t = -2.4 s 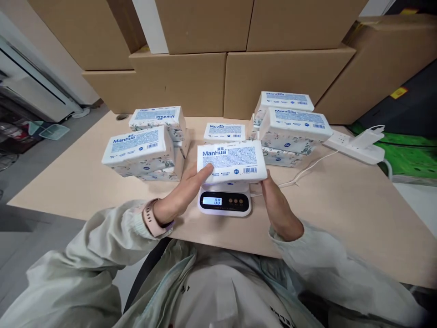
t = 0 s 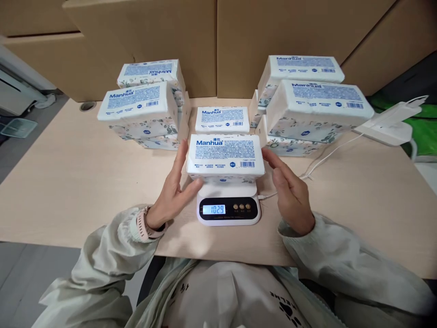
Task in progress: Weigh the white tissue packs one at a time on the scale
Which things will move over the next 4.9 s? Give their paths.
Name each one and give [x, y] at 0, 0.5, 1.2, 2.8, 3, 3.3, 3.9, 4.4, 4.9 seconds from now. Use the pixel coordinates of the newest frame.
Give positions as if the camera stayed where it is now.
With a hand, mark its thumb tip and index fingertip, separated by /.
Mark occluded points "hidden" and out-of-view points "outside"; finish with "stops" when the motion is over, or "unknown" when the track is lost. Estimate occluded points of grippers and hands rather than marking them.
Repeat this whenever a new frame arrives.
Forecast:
white Manhua tissue pack: [222, 121] [222, 121] [222, 121] [221, 128] [216, 115] [226, 150] [227, 159] stops
left hand: [200, 183]/[184, 139] [166, 176]/[183, 147] [165, 179]/[188, 150] [195, 103]/[199, 95] [175, 106]/[183, 88] [189, 181]/[193, 146] [171, 185]/[181, 159] [170, 186]/[184, 159] [167, 187]/[185, 158]
right hand: [271, 171]/[266, 148] [286, 170]/[275, 156] [286, 173]/[270, 161] unknown

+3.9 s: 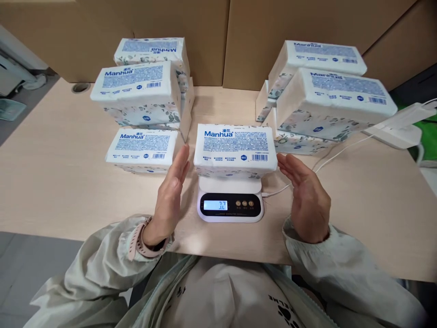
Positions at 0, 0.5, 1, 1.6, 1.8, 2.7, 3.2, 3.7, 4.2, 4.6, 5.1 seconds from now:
white Manhua tissue pack: [236, 151] [236, 151] [236, 151] [236, 151] [236, 151] [126, 133] stops
white Manhua tissue pack: [334, 103] [334, 103] [334, 103] [334, 103] [334, 103] [334, 103] [334, 103] [288, 124] [239, 152] stops
left hand: [172, 177]/[184, 148] [171, 177]/[187, 148] [167, 178]/[189, 147] [170, 180]/[193, 148] [172, 176]/[196, 144] [90, 148]/[86, 128] [255, 105]/[279, 97] [213, 171]/[237, 137] [180, 184]/[191, 148] [172, 182]/[193, 147] [173, 185]/[197, 148]
right hand: [298, 178]/[287, 156] [304, 176]/[287, 157] [311, 176]/[290, 157] [311, 176]/[288, 157] [303, 175]/[284, 157] [154, 184]/[154, 126] [433, 111]/[411, 101] [319, 168]/[331, 119] [291, 186]/[302, 149] [331, 188]/[307, 154] [345, 188]/[300, 162]

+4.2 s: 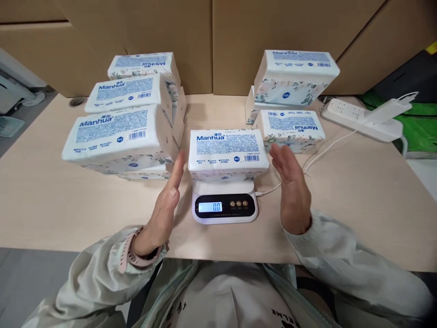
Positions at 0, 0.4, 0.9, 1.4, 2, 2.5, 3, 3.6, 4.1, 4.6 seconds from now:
white Manhua tissue pack: [227, 155] [227, 155] [227, 155] [227, 155] [228, 154] [219, 116] [217, 122] [219, 113] [216, 110] [216, 110]
right hand: [279, 183]/[286, 147] [315, 182]/[291, 151] [327, 181]/[286, 160] [311, 177]/[282, 158] [276, 180]/[266, 154] [235, 125]/[236, 105] [237, 127]/[237, 108] [234, 123]/[229, 120] [271, 145]/[264, 133] [325, 133]/[309, 137]

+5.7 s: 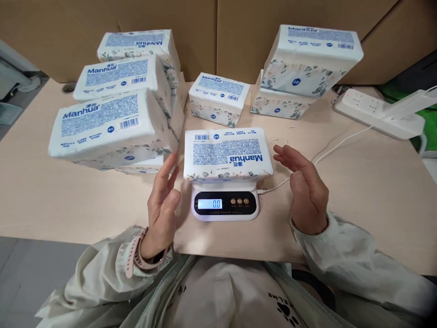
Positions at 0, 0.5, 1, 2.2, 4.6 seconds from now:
white Manhua tissue pack: [311, 60] [311, 60] [311, 60] [311, 60] [371, 49]
left hand: [179, 188]/[173, 156] [177, 190]/[173, 158] [177, 189]/[175, 160] [175, 184]/[173, 161] [310, 65]/[329, 35]
right hand: [289, 175]/[284, 147] [292, 178]/[280, 150] [294, 180]/[279, 154] [292, 173]/[282, 152] outside/[396, 23]

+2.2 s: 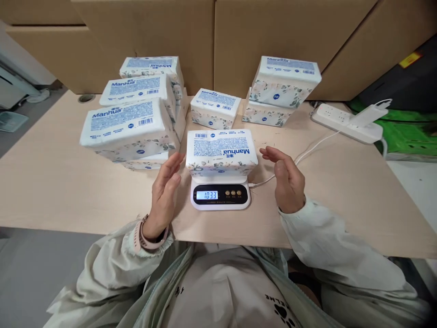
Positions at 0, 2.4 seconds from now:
white Manhua tissue pack: [285, 81] [313, 74]
left hand: [178, 173]/[177, 154] [274, 82]/[285, 65]
right hand: [274, 164]/[266, 148] [362, 86]/[330, 59]

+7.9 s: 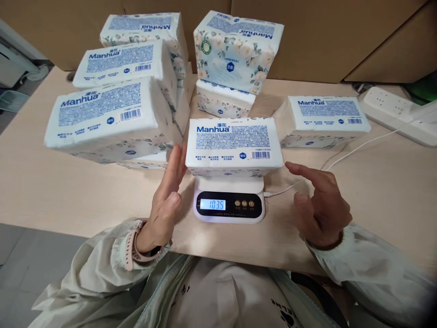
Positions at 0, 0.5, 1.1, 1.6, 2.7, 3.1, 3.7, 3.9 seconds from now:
white Manhua tissue pack: [108, 120] [108, 120] [108, 120] [108, 120] [108, 120] [115, 125] [231, 153] [235, 154]
white Manhua tissue pack: [234, 146] [234, 146] [234, 146] [246, 143] [366, 89] stops
left hand: [175, 193]/[178, 146] [176, 190]/[181, 147] [170, 192]/[179, 147] [194, 196]/[204, 150] [4, 145]/[112, 71] [10, 159]/[71, 108] [189, 180]/[188, 137] [186, 179]/[186, 136]
right hand: [287, 195]/[300, 168] [289, 193]/[307, 165] [289, 190]/[302, 163] [265, 173]/[277, 134] [415, 133]/[366, 118] [159, 96]/[165, 48] [285, 176]/[272, 139] [319, 167]/[301, 142]

